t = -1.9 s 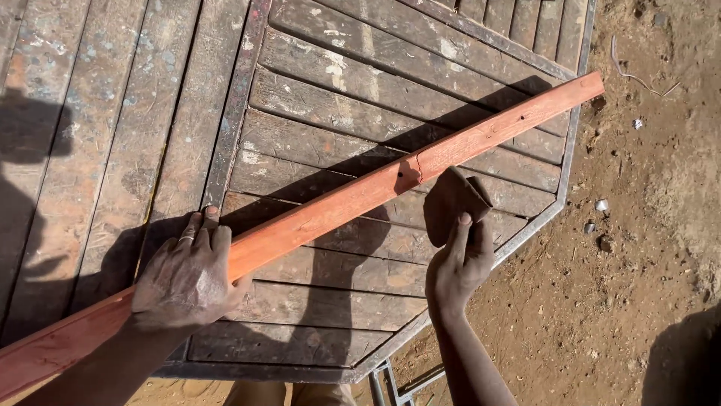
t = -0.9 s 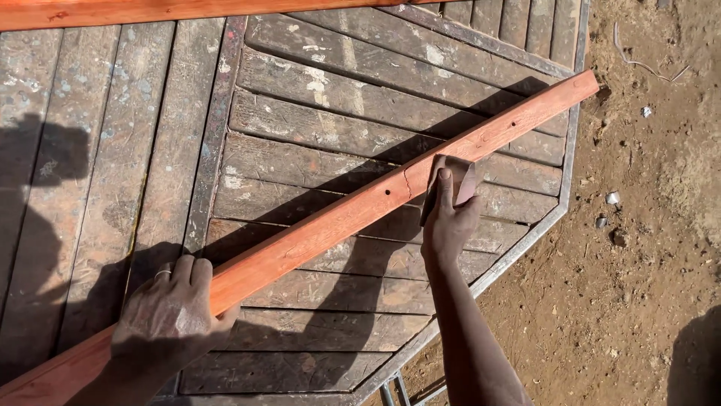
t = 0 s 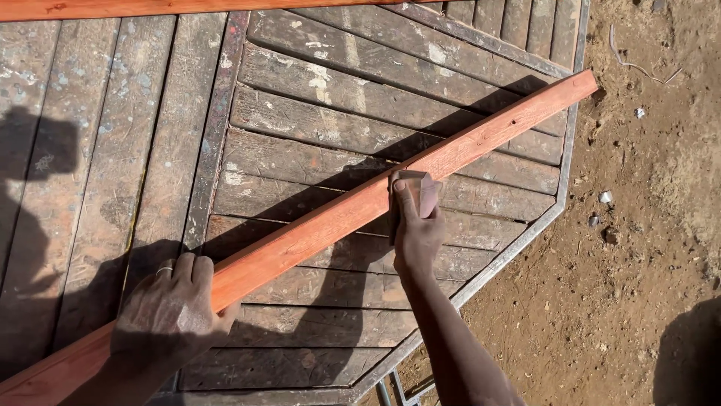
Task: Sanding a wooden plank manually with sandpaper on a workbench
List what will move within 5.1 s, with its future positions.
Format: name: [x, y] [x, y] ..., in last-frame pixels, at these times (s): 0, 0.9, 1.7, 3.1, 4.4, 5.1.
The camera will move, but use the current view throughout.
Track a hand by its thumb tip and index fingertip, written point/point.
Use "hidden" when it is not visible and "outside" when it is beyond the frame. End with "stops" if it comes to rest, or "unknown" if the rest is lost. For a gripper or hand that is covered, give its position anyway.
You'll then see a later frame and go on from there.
narrow reddish wooden plank: [250, 270] [254, 273] [230, 286] [165, 316] [153, 326] [120, 337]
folded brown sandpaper: [412, 198] [404, 204] [314, 248] [203, 310] [203, 312] outside
left hand: [230, 305]/[198, 282] [238, 304]/[216, 276] outside outside outside outside
right hand: [401, 188]/[400, 209] [395, 180]/[385, 204] [295, 240]/[310, 275] [170, 311]/[215, 318] [167, 312]/[243, 301] outside

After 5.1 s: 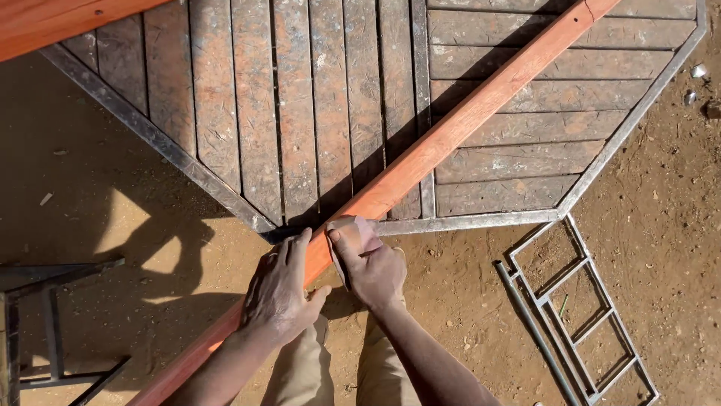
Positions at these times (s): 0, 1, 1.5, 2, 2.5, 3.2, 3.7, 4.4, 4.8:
narrow reddish wooden plank: [417, 161] [428, 165] [421, 164] [421, 173] [501, 89] [509, 103] [497, 110] [471, 134] [453, 137]
folded brown sandpaper: [351, 239] [297, 289] [271, 298] [275, 320] [303, 302] [435, 192] [406, 216] [242, 362] [212, 383]
left hand: [319, 299]/[302, 242] [169, 404]/[168, 367] outside/[173, 366] [153, 394]/[166, 393] [275, 331]/[254, 306] [276, 322]/[252, 304] [278, 326]/[253, 304] [211, 337]/[240, 338] [211, 333]/[222, 335]
right hand: [342, 236]/[364, 259] [296, 252]/[330, 285] [252, 299]/[297, 326] [256, 319]/[274, 335] [287, 296]/[316, 293] [427, 186]/[443, 223] [401, 209]/[401, 243] [217, 365]/[239, 363] [194, 378]/[202, 393]

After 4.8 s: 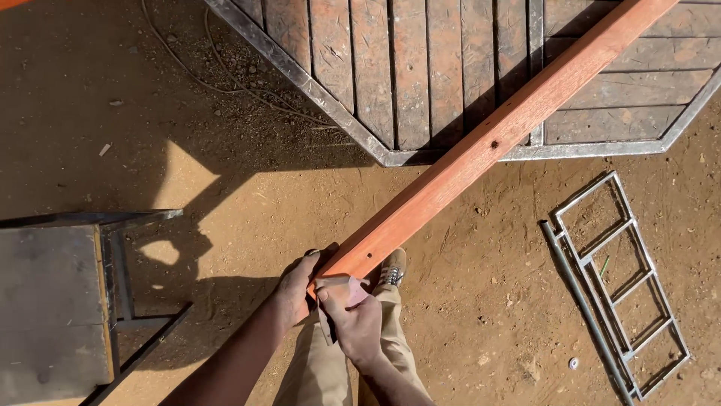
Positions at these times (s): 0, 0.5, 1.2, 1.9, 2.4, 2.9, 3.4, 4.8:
narrow reddish wooden plank: [625, 25] [602, 47] [581, 68] [576, 72] [567, 80] [595, 65] [664, 18] [585, 72]
folded brown sandpaper: [339, 295] [329, 320] [396, 241] [393, 230] [336, 254] [325, 275] [343, 256] [396, 157]
left hand: [327, 252]/[336, 255] [324, 260]/[327, 274] [334, 249]/[332, 262] [336, 238]/[332, 253] [338, 226]/[332, 238] [346, 253]/[349, 237] [333, 226]/[337, 239] [307, 240]/[311, 227]
right hand: [323, 289]/[329, 304] [302, 314]/[332, 330] [375, 240]/[394, 256] [378, 227]/[383, 249] [315, 260]/[334, 286] [310, 291]/[314, 281] [322, 259]/[343, 275] [426, 155]/[401, 137]

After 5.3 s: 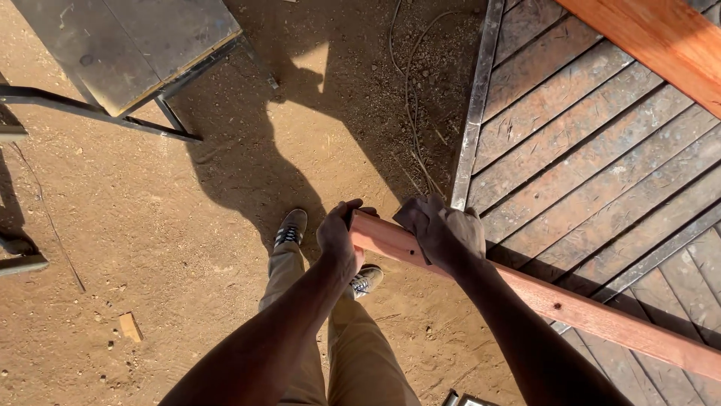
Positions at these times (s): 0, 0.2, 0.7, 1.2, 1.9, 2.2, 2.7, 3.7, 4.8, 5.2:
narrow reddish wooden plank: [682, 352] [690, 353] outside outside outside outside outside outside [699, 329] [700, 327]
folded brown sandpaper: [415, 217] [371, 196] [438, 226] [543, 297] [387, 211] [492, 247] [533, 299] [536, 296] [639, 337] [600, 291]
left hand: [345, 205]/[361, 202] [346, 205]/[356, 200] [353, 181]/[374, 205] [379, 225]/[370, 216] [377, 184]/[375, 204] [380, 171]/[382, 200] [387, 189]/[368, 206] [371, 174]/[349, 196] [360, 175]/[348, 184] [357, 173]/[356, 182]
right hand: [413, 213]/[428, 216] [367, 191]/[381, 193] [448, 224]/[457, 230] [545, 292]/[558, 306] [379, 242]/[393, 234] [504, 268]/[504, 265] [548, 285]/[522, 312] [548, 283]/[527, 308] [645, 327]/[627, 351] [618, 317]/[617, 303]

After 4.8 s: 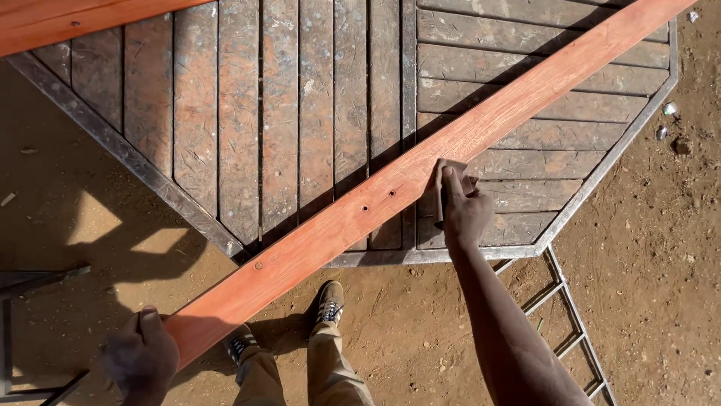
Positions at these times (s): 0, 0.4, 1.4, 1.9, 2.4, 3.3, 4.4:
narrow reddish wooden plank: [496, 116] [494, 115] hidden hidden [448, 156] [484, 130] [479, 132]
folded brown sandpaper: [451, 184] [416, 167] [305, 231] [369, 223] [446, 170] [562, 105] [576, 84]
right hand: [447, 171]/[454, 202] [442, 171]/[434, 162] [333, 247]/[327, 240] [364, 212]/[381, 234] [443, 162]/[452, 189] [560, 94]/[571, 126] [582, 68]/[599, 99]

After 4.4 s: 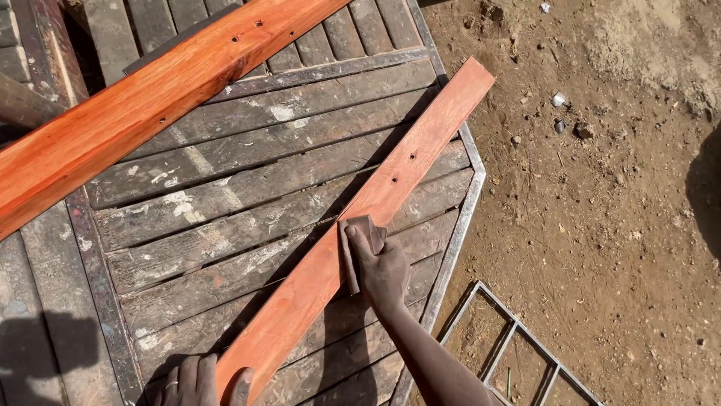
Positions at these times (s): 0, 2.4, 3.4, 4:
narrow reddish wooden plank: [248, 361] [261, 349] [199, 354] outside
folded brown sandpaper: [359, 245] [340, 264] outside outside
left hand: [251, 364]/[216, 356] [221, 353]/[228, 338] [218, 366]/[183, 315] outside
right hand: [360, 224]/[390, 255] [364, 274]/[356, 266] outside outside

